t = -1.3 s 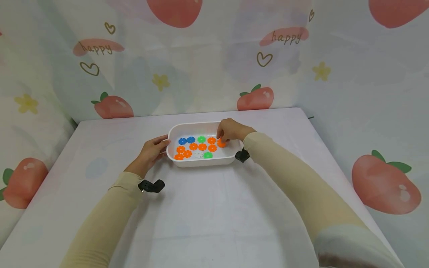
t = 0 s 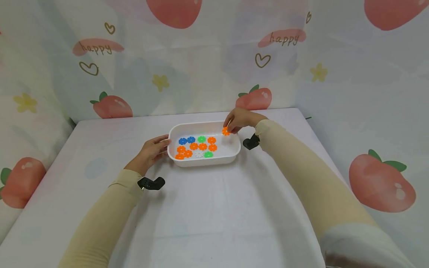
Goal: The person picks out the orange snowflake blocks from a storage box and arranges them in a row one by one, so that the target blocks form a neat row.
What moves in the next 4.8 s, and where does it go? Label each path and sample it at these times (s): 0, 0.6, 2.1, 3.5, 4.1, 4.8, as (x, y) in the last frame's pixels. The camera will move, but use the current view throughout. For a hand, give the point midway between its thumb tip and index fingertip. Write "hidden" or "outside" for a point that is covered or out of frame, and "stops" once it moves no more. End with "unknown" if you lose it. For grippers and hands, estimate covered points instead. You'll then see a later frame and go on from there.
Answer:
orange snowflake block: (226, 132) (234, 126) (246, 136) stops
right hand: (234, 129) (242, 124) (254, 134) (255, 134) (246, 128) (234, 128)

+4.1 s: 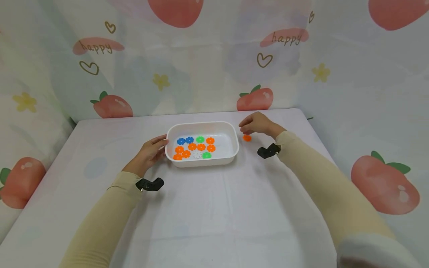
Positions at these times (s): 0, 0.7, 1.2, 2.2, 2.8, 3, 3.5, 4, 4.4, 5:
right hand: (248, 128) (236, 129) (229, 136) (220, 143) (219, 145) stops

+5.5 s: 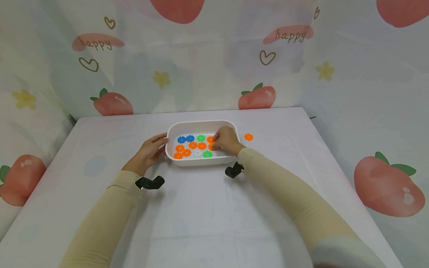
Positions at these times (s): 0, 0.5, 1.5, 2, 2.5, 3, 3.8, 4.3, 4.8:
orange snowflake block: (212, 147) (213, 147) (217, 142) (219, 136) (225, 130) (231, 126) (244, 126) (253, 128) (258, 133)
right hand: (220, 145) (221, 145) (225, 139) (227, 134) (234, 127) (240, 123) (252, 124) (261, 126) (266, 131)

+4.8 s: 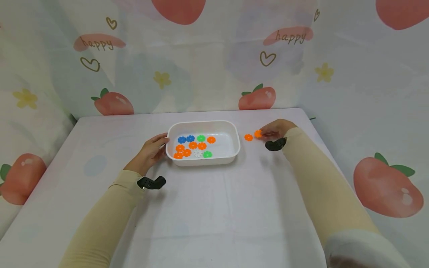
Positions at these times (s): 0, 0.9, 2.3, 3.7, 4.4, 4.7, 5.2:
right hand: (267, 132) (266, 135) (241, 119) (220, 134) (219, 137) stops

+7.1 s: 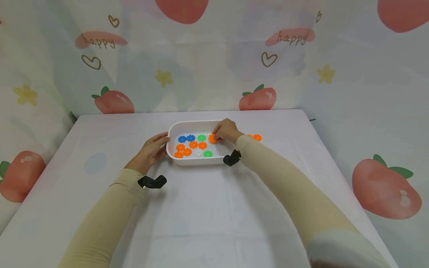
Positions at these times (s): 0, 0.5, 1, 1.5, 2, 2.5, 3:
orange snowflake block: (213, 138) (217, 136) (222, 132) (228, 127) (236, 125) (245, 124) (257, 124)
right hand: (222, 136) (226, 135) (231, 130) (237, 125) (244, 123) (254, 122) (265, 123)

